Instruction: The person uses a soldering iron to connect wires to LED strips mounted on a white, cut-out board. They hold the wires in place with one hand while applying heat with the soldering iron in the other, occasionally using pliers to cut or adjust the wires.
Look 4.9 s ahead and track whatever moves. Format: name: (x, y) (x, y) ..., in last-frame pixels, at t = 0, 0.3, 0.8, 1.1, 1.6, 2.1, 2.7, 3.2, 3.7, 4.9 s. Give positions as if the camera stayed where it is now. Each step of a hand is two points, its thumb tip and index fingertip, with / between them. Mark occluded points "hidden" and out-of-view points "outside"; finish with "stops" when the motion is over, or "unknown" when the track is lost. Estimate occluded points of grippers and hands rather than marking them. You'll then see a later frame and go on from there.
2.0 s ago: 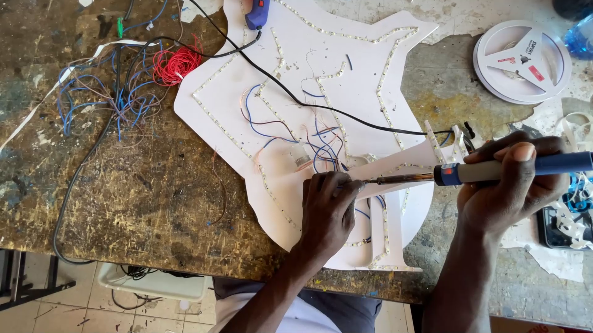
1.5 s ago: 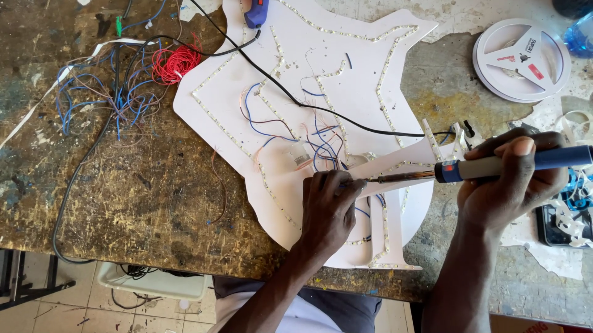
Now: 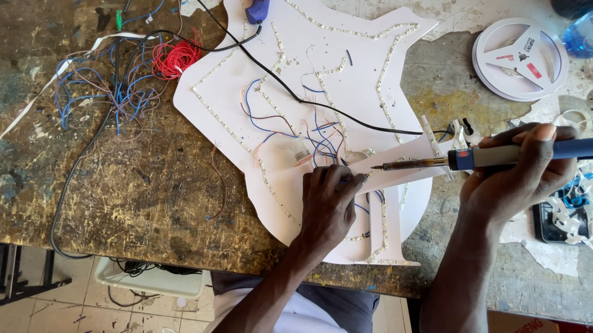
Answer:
blue and grey soldering iron: (489, 156) (489, 157) (487, 155) (489, 154) (505, 147) (506, 142) (519, 140) (526, 140) (507, 131) (473, 125)
white letter I cut-out with LED strip: (391, 162) (391, 162) (390, 161) (391, 161) (388, 166) (386, 170) (393, 166) (370, 144) (242, 103) (240, 142)
small round clear spool with orange label: (299, 154) (299, 154) (299, 154) (299, 154) (299, 154) (299, 154) (299, 154) (299, 154) (299, 154) (275, 152)
left hand: (341, 202)/(364, 178) (340, 201)/(364, 177) (340, 203)/(364, 180) (342, 199)/(364, 180) (357, 184)/(361, 176) (353, 197)/(343, 169) (379, 192)/(368, 154) (361, 172)/(343, 141) (258, 139)/(218, 115) (298, 159)/(298, 157)
right hand: (547, 128)/(526, 147) (549, 127)/(527, 146) (549, 127)/(527, 144) (551, 128)/(529, 144) (573, 124)/(543, 140) (565, 123)/(534, 133) (576, 120)/(544, 131) (589, 129)/(560, 132) (562, 116)/(534, 128) (527, 110)/(494, 123)

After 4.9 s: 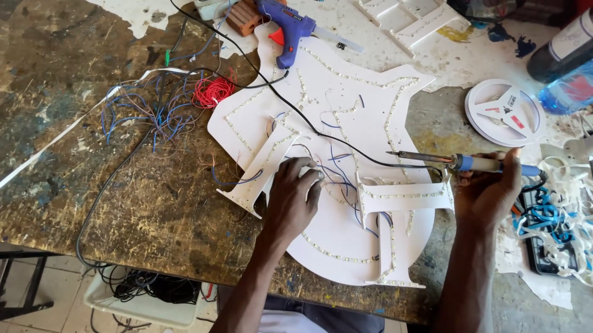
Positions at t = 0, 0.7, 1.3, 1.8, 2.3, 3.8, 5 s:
blue and grey soldering iron: (470, 163) (474, 164) (482, 160) (388, 164) (431, 150) (510, 178) (519, 183)
small round clear spool with orange label: (309, 172) (308, 206) (354, 210) (368, 202) (351, 214) hidden hidden
small coil of silver solder wire: hidden (301, 181) (352, 188) (367, 183) (350, 189) (377, 193) (400, 176)
left hand: (318, 183)/(318, 182) (311, 190)/(312, 191) (362, 198)/(361, 197) (380, 192)/(380, 197) (358, 197)/(366, 194) (380, 201)/(373, 208) (402, 177)/(397, 184)
right hand: (514, 152)/(487, 161) (519, 153)/(495, 160) (537, 158)/(504, 155) (389, 189)/(386, 182) (452, 171)/(445, 168) (569, 159)/(549, 156) (579, 163)/(560, 160)

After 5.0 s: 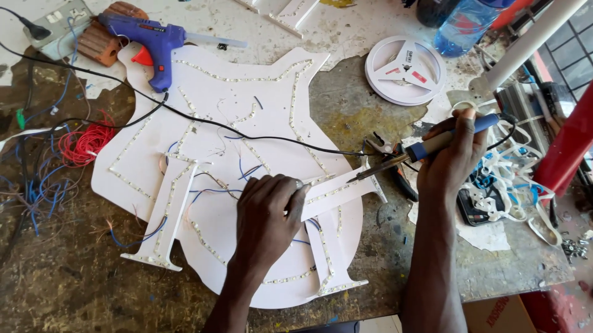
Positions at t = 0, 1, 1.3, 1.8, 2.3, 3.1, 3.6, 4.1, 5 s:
blue and grey soldering iron: (429, 146) (420, 147) (417, 149) (418, 152) stops
small coil of silver solder wire: (299, 185) hidden hidden (313, 198) (311, 196) (298, 190) (310, 192) stops
left hand: (302, 186)/(300, 194) (310, 202)/(310, 211) (319, 199)/(313, 209) (315, 204)/(311, 211) (314, 204)/(310, 211) (306, 197)/(298, 203) (316, 199)/(307, 205) stops
right hand: (474, 112)/(458, 113) (456, 112)/(445, 119) (452, 112)/(440, 121) (462, 116)/(449, 120) (460, 116)/(449, 122) (463, 117)/(453, 122) stops

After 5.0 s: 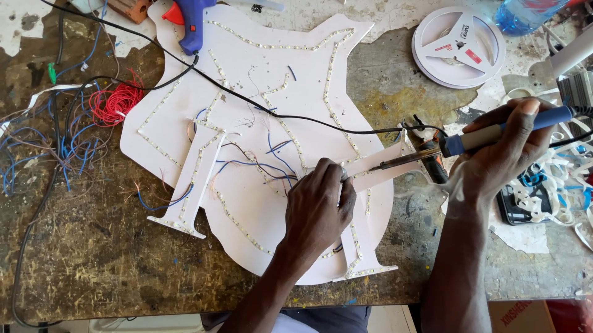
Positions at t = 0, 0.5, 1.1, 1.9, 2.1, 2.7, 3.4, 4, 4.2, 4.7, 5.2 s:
blue and grey soldering iron: (469, 142) (467, 142) (465, 141) (466, 142) (468, 140) (476, 132) (469, 106) (422, 112) (431, 111) (464, 107) (448, 108)
white letter I cut-out with LED strip: (372, 170) (372, 169) (372, 170) (373, 169) (373, 169) (377, 169) (351, 184) (351, 184) (351, 182) (355, 202) (330, 181)
left hand: (344, 182)/(340, 188) (344, 181)/(338, 189) (345, 182)/(339, 189) (349, 180)/(341, 186) (350, 180)/(342, 186) (342, 173)/(334, 183) (276, 209)/(272, 210) (296, 213)/(286, 204) (327, 214)/(316, 195) (301, 200)/(343, 167) (297, 152)/(337, 144)
right hand: (530, 105)/(515, 110) (529, 107)/(509, 110) (526, 107)/(510, 112) (529, 106)/(511, 112) (531, 106)/(516, 108) (538, 105)/(518, 101) (508, 93)/(503, 112) (461, 105)/(438, 110) (468, 104)/(446, 107) (507, 106)/(481, 110) (488, 104)/(464, 106)

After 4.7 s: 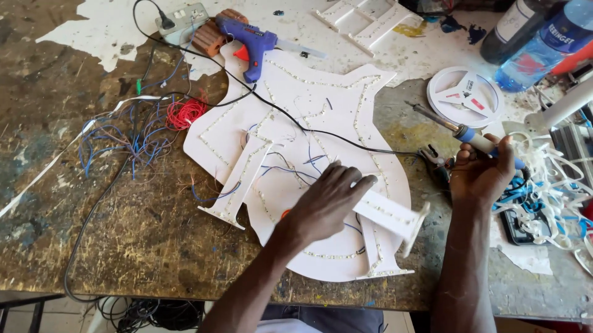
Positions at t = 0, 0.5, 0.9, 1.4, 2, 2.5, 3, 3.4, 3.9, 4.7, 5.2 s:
blue and grey soldering iron: (473, 138) (459, 138) (440, 141) (420, 142) (411, 144) (407, 146) (410, 146) (410, 146) (419, 145) (429, 144) (427, 145)
white letter I cut-out with LED strip: (380, 210) (360, 189) (355, 186) (355, 186) (355, 186) (355, 186) (355, 186) (355, 186) (355, 186) (357, 183) (358, 182)
small coil of silver solder wire: hidden hidden hidden hidden (209, 185) (221, 196) (269, 183) (258, 162) (243, 132) hidden hidden
left hand: (333, 205)/(373, 177) (334, 163)/(369, 158) (295, 187)/(303, 173) (265, 196)/(266, 185) (216, 189)/(219, 184) (231, 200)/(230, 195) (277, 194)/(274, 183) (266, 167)/(283, 161) (257, 128)/(258, 127) (348, 211)/(347, 214) (369, 210)/(354, 214)
right hand: (507, 138)/(486, 140) (492, 136)/(472, 137) (473, 135)/(454, 138) (451, 134)/(435, 141) (439, 135)/(425, 141) (434, 137)/(419, 142) (439, 137)/(423, 142) (439, 136)/(425, 141) (449, 135)/(435, 140) (461, 136)/(442, 140) (460, 136)/(440, 140)

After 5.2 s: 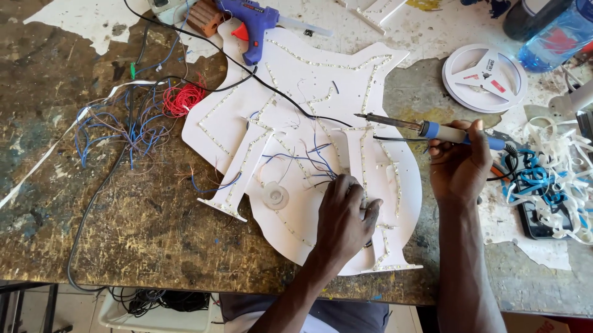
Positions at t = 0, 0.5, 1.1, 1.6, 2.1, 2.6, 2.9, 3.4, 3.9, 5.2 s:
blue and grey soldering iron: (440, 132) (446, 131) (447, 132) (444, 133) (442, 134) (441, 133) (440, 133) (440, 133) (438, 134) (438, 169)
white letter I cut-out with LED strip: (364, 172) (371, 171) (375, 199) (369, 202) (363, 204) (358, 204) (358, 204) (358, 204) (358, 204) (367, 194)
small coil of silver solder wire: hidden hidden (345, 211) hidden hidden hidden (288, 198) (217, 183) hidden (340, 205)
left hand: (375, 202)/(359, 207) (372, 201)/(360, 201) (332, 223)/(346, 211) (321, 222)/(337, 209) (307, 228)/(334, 215) (297, 225)/(318, 217) (288, 207)/(304, 186) (238, 187)/(242, 172) (333, 210)/(337, 202) (340, 212)/(341, 211)
right hand: (477, 123)/(455, 127) (484, 123)/(463, 127) (483, 123)/(464, 127) (480, 123)/(459, 128) (478, 124)/(458, 129) (476, 124)/(456, 129) (475, 124)/(456, 128) (475, 123)/(455, 128) (474, 123)/(452, 129) (471, 135)/(458, 149)

